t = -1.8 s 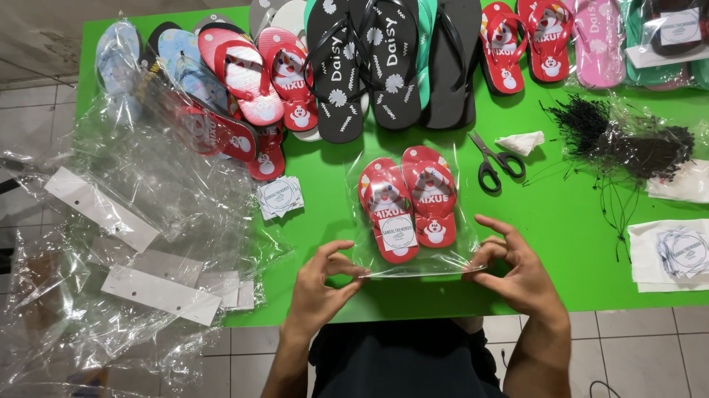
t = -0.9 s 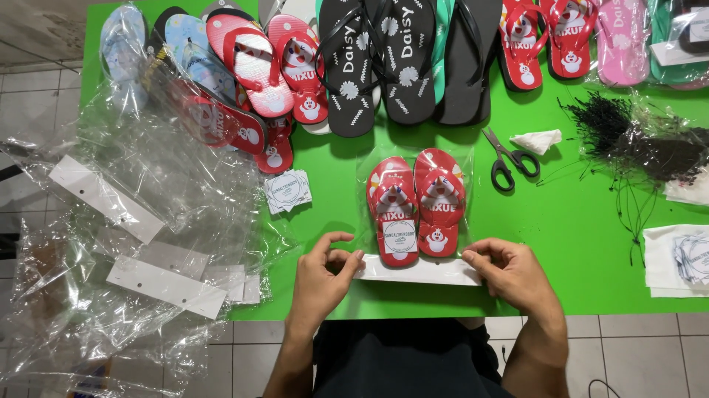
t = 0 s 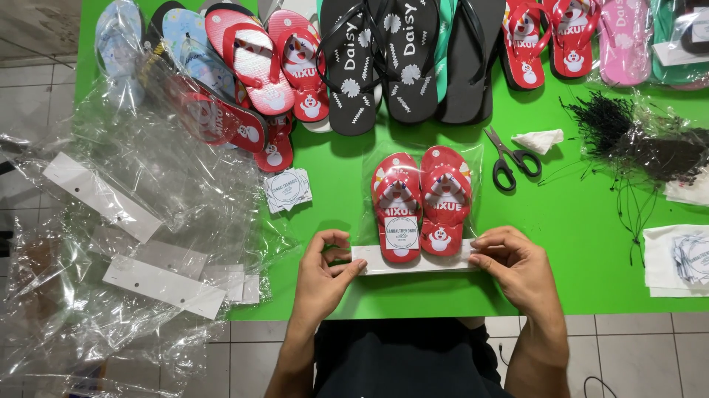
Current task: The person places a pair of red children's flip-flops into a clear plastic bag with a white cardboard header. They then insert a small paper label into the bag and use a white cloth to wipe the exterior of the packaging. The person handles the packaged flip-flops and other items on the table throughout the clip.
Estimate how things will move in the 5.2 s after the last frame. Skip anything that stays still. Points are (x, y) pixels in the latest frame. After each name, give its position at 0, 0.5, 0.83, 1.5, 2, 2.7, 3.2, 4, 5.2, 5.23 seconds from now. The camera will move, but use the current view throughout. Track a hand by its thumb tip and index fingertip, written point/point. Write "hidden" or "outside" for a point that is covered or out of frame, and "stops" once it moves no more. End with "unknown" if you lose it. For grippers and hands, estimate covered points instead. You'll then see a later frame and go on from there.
red flip-flops in clear bag with white header: (420, 211) (427, 207) (429, 207) (449, 192) stops
small crumpled white cloth: (539, 140) (539, 140) (539, 140) (539, 140) (549, 118) (485, 120) (413, 149) (428, 143) (413, 145) (413, 147)
left hand: (363, 261)/(346, 238) (363, 255)/(354, 238) (365, 255)/(354, 239) (382, 193)/(371, 168) (381, 162)/(371, 147) (396, 179)/(402, 150) (401, 187)/(402, 145) (403, 193)/(405, 141) (381, 192)/(403, 144) (381, 192)/(403, 144)
right hand: (472, 259)/(476, 245) (476, 259)/(491, 234) (478, 260)/(489, 236) (554, 122)/(570, 94) (537, 135)/(544, 122) (485, 132)/(488, 114) (430, 177)/(421, 168) (435, 167)/(424, 161) (420, 177)/(409, 166) (419, 181)/(407, 171)

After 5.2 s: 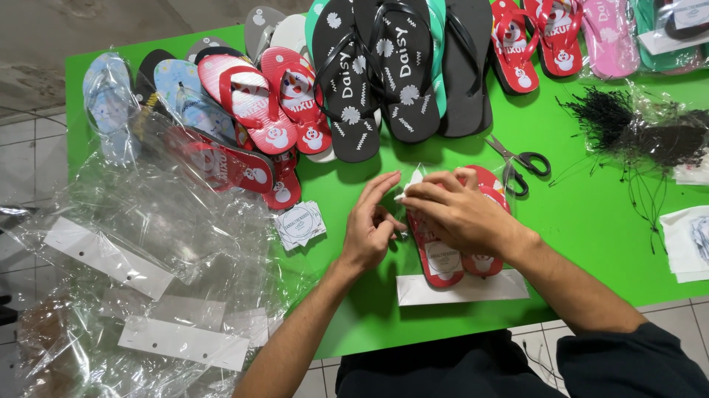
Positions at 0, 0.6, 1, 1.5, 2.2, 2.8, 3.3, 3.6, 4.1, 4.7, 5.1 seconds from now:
red flip-flops in clear bag with white header: (456, 234) (454, 234) (440, 222) (437, 223) (432, 225) (424, 224) (424, 222) stops
small crumpled white cloth: (411, 186) (412, 194) (396, 249) (395, 230) (401, 204) (410, 277) (404, 244) (410, 284) (412, 254) (412, 250) (417, 258)
left hand: (384, 228)/(399, 178) (383, 224)/(395, 177) (386, 213)/(380, 174) (385, 213)/(376, 173) (386, 216)/(375, 172) (376, 218)/(369, 172) stops
right hand: (421, 213)/(406, 204) (419, 222)/(406, 217) (414, 269)/(408, 271) (412, 244)/(402, 246) (417, 215)/(404, 208) (424, 285)/(410, 290) (417, 253)/(412, 255) (427, 285)/(419, 291) (423, 248)/(418, 252) (435, 250)/(416, 249) (437, 259)/(426, 258)

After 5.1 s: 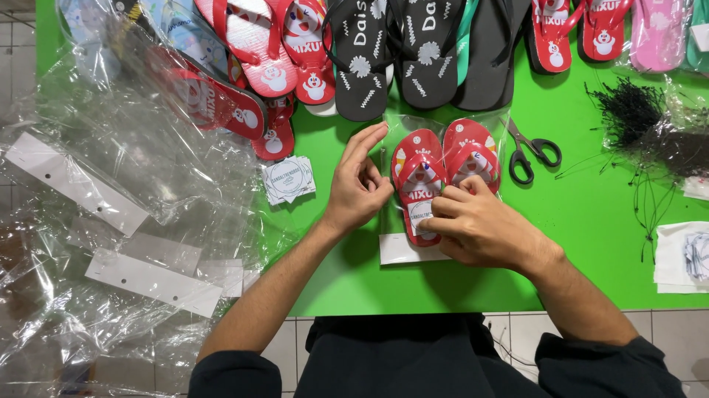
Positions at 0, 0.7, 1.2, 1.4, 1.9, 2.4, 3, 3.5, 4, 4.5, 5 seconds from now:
red flip-flops in clear bag with white header: (445, 188) (445, 188) (445, 189) (445, 189) (447, 191) (447, 199) stops
small crumpled white cloth: (424, 230) (425, 207) (410, 243) (414, 259) (414, 152) (449, 123) (440, 122) (428, 134) (436, 156) (412, 171) (473, 135)
right hand: (445, 234)/(434, 231) (448, 211)/(427, 209) (426, 243)/(416, 242) (434, 266)/(427, 265) (426, 163)/(409, 154) (457, 127)/(451, 128) (449, 130)/(440, 117) (438, 139)/(433, 137) (443, 162)/(435, 159) (419, 176)/(411, 169) (479, 142)/(473, 136)

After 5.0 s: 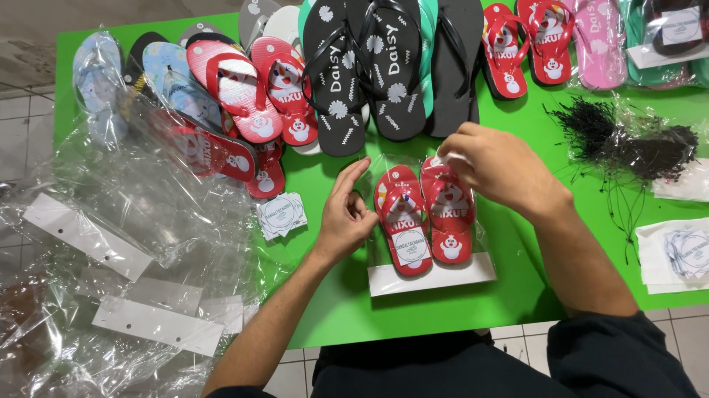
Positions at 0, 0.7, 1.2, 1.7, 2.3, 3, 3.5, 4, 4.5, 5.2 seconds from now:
red flip-flops in clear bag with white header: (428, 221) (426, 222) (424, 221) (422, 221) (423, 221) (422, 219) (419, 219) (415, 218) stops
small crumpled white cloth: (446, 159) (396, 211) (405, 247) (392, 247) (417, 217) (427, 195) (460, 266) (450, 226) (458, 205) (427, 216)
left hand: (367, 216)/(366, 161) (366, 215)/(365, 161) (364, 216)/(363, 161) (364, 216)/(363, 161) (364, 215)/(361, 161) (362, 215)/(360, 160) (361, 214)/(357, 158) stops
right hand: (453, 165)/(446, 160) (412, 209)/(405, 202) (414, 238)/(404, 240) (405, 268)/(403, 270) (429, 224)/(427, 224) (443, 201)/(431, 198) (471, 270)/(465, 275) (463, 233)/(454, 235) (468, 217)/(462, 214) (442, 225)/(431, 223)

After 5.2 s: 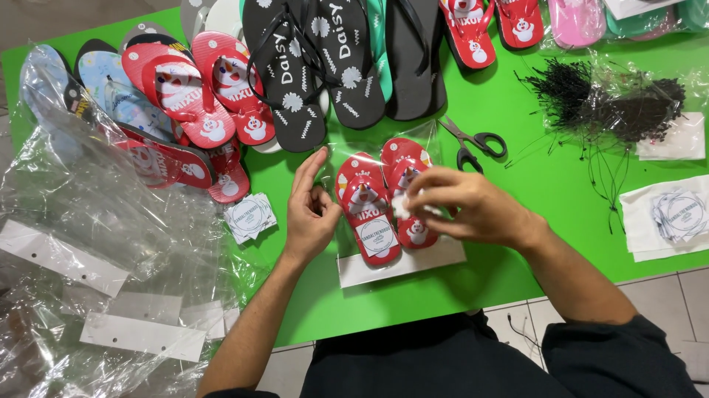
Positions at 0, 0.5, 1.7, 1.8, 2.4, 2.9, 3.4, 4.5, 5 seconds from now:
small crumpled white cloth: (401, 207) (403, 257) (366, 219) (361, 222) (374, 229) (393, 171) (411, 139) (437, 131) (425, 134)
right hand: (417, 215)/(405, 214) (420, 263)/(424, 261) (381, 230)/(366, 227) (378, 233)/(363, 228) (396, 234)/(377, 234) (405, 180)/(390, 177) (427, 158)/(409, 144) (450, 142)/(436, 137) (445, 140)/(421, 140)

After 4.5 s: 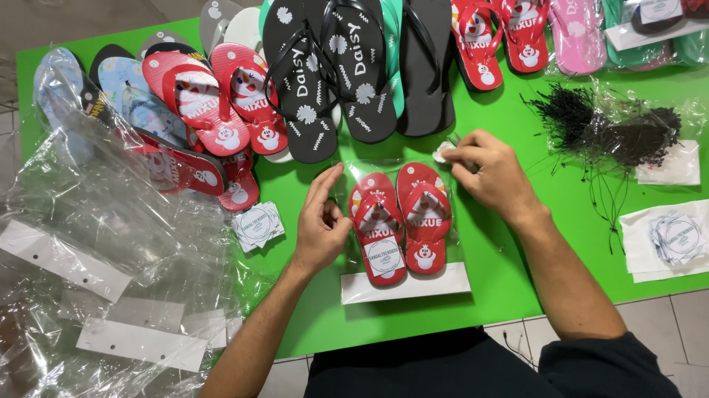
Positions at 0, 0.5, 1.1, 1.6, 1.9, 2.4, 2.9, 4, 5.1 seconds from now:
small crumpled white cloth: (444, 153) (433, 155) (424, 148) (446, 155) (432, 180) (432, 200) (461, 183) (440, 228) (435, 238)
right hand: (456, 164)/(444, 158) (452, 162)/(429, 161) (441, 149)/(425, 152) (458, 166)/(449, 159) (443, 191)/(433, 180) (444, 213)/(433, 199) (469, 194)/(470, 187) (443, 237)/(444, 231) (443, 246)/(442, 231)

